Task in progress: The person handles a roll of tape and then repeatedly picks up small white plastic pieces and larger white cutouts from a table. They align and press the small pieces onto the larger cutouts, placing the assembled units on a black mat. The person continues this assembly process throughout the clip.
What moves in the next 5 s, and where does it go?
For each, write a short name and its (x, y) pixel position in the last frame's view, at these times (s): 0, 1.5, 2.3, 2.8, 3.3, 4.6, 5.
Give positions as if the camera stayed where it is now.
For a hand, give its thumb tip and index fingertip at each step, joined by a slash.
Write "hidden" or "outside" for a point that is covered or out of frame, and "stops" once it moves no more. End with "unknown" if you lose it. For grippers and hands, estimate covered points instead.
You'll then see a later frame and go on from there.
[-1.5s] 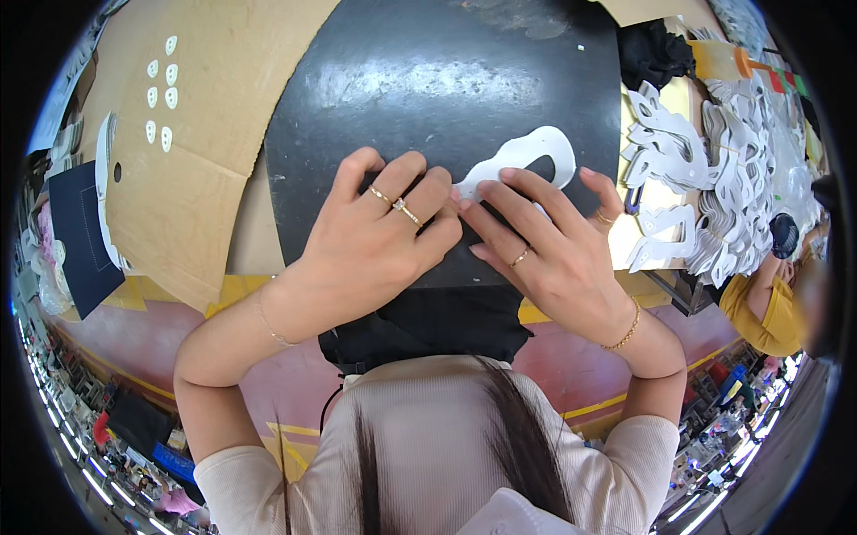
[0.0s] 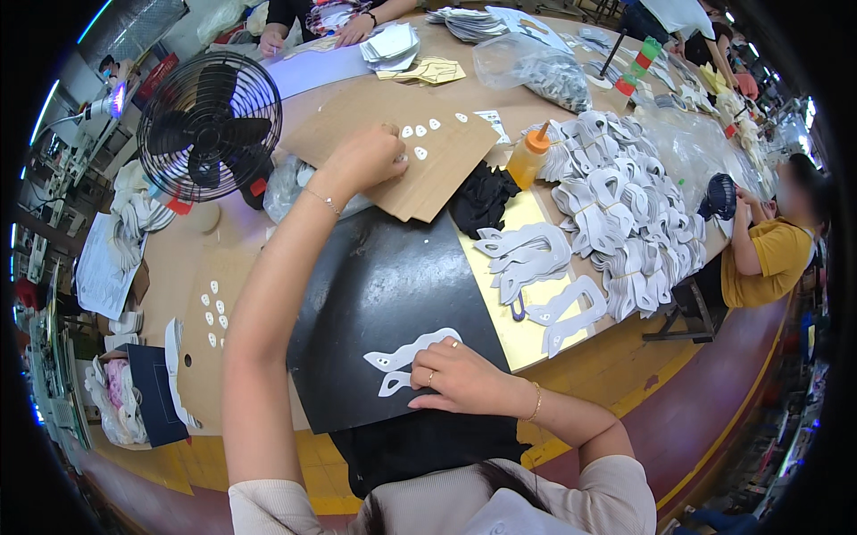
white U-shaped wavy cutout: (418, 350) (429, 359) (426, 363) (421, 364) (427, 367) stops
small white two-hole piece: (402, 159) (384, 385) stops
left hand: (403, 162)/(391, 159) (380, 409)/(383, 385) (383, 425)/(378, 405) (383, 407)/(375, 403) (381, 403)/(372, 401) (386, 410)/(381, 392) (388, 422)/(386, 397)
right hand: (414, 406)/(422, 386) (425, 406)/(416, 399) (418, 409)/(415, 402) (418, 393)/(410, 383) (418, 397)/(406, 386) (433, 404)/(406, 389) (439, 414)/(407, 388)

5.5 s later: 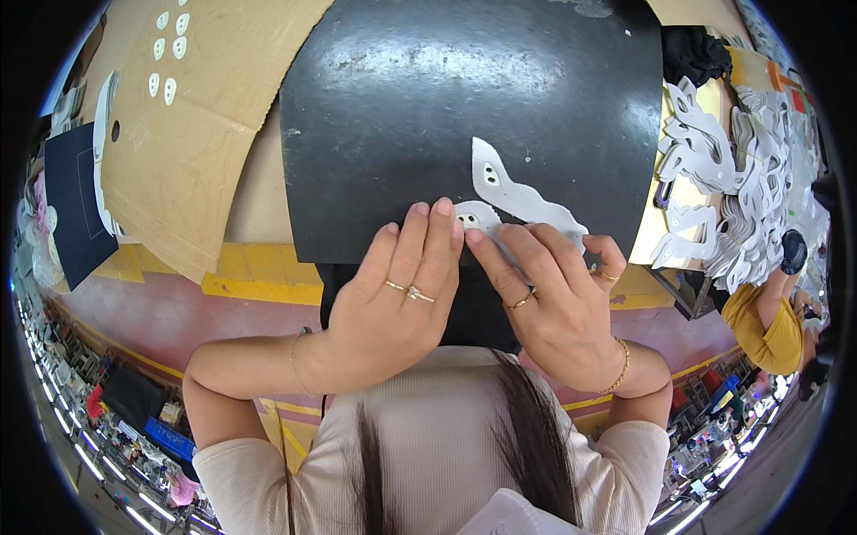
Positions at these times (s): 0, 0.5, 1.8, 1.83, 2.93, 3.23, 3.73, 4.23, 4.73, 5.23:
white U-shaped wavy cutout: (533, 207) (539, 204) (543, 203) (543, 203) (528, 178) (542, 201) (681, 230) (688, 234) stops
white U-shaped wavy cutout: hidden hidden hidden hidden hidden hidden (703, 140) (703, 140) (691, 135) (740, 156)
left hand: (431, 269)/(440, 226) (439, 272)/(449, 237) (435, 253)/(446, 223) (436, 252)/(448, 225) (422, 250)/(442, 200) (395, 228)/(396, 177) (378, 222)/(388, 173) (385, 218)/(395, 172) outside outside
right hand: (514, 281)/(480, 235) (515, 276)/(495, 228) (512, 272)/(488, 228) (513, 271)/(489, 228) (520, 251)/(513, 207) (556, 232)/(585, 198) (693, 229)/(703, 209) (695, 139)/(699, 113) (679, 125)/(682, 108) (722, 144)/(723, 133)

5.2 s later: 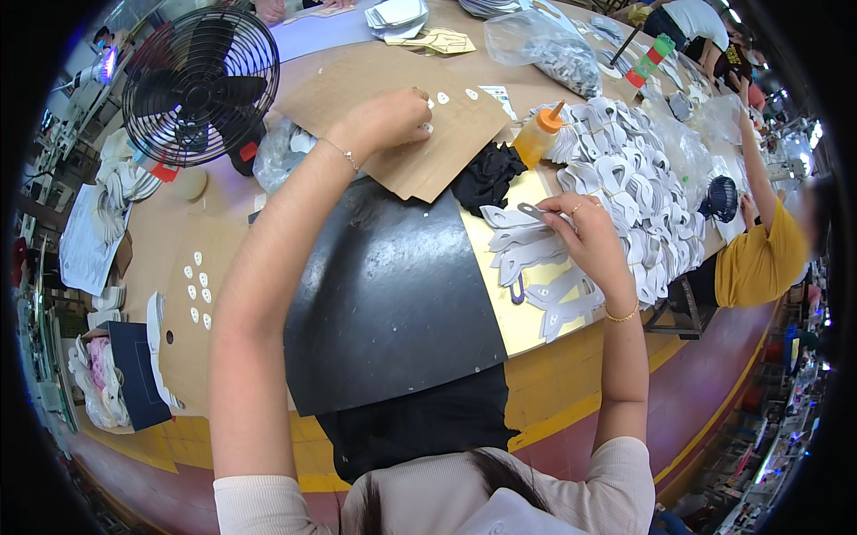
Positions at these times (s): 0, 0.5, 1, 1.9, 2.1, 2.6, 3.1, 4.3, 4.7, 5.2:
white U-shaped wavy cutout: (542, 221) (543, 218) (535, 241) (489, 294) (432, 350) (410, 363) (406, 364) (402, 364) stops
small white two-hole piece: (428, 128) (417, 144) (403, 165) (377, 346) stops
left hand: (422, 131)/(413, 127) (418, 137)/(406, 135) (401, 169)/(397, 160) (352, 358)/(352, 331) (359, 364)/(367, 342) (371, 363)/(366, 358) (372, 363)/(364, 356) (372, 361)/(364, 352) (373, 373)/(375, 349) (374, 389)/(379, 360)
right hand: (545, 218)/(542, 209) (544, 216)/(539, 205) (523, 261)/(520, 248) (509, 282)/(506, 274) (423, 338)/(425, 335) (406, 351)/(411, 347) (405, 350)/(410, 348) (405, 353)/(409, 347) (403, 357)/(394, 342) (418, 367)/(396, 347)

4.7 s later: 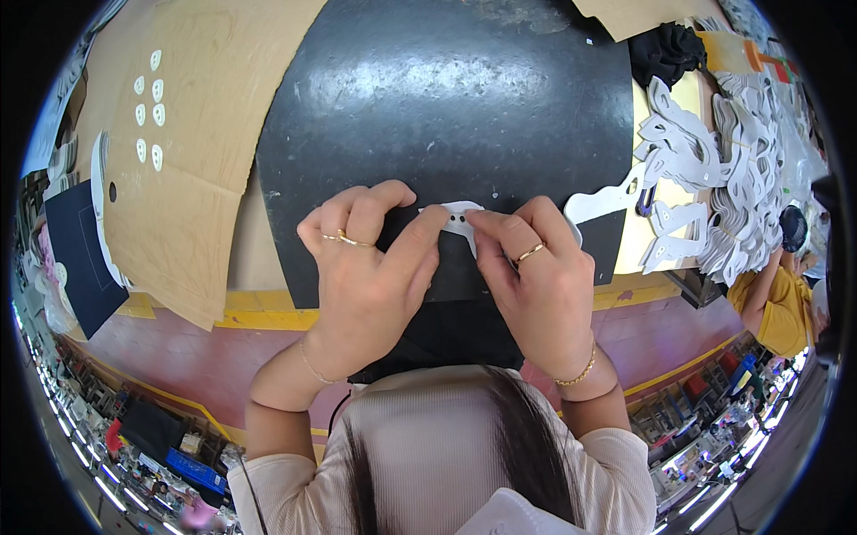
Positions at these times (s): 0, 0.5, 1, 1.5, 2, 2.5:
white U-shaped wavy cutout: (475, 241) (480, 247) (500, 245) (496, 244) (480, 238) (480, 242)
left hand: (419, 248)/(437, 215) (417, 275)/(437, 233) (423, 272)/(438, 235) (421, 268)/(439, 231) (419, 272)/(444, 236) (421, 273)/(447, 234)
right hand: (478, 237)/(475, 214) (495, 258)/(474, 221) (511, 281)/(477, 236) (508, 282)/(472, 235) (518, 286)/(484, 236) (509, 283)/(484, 229)

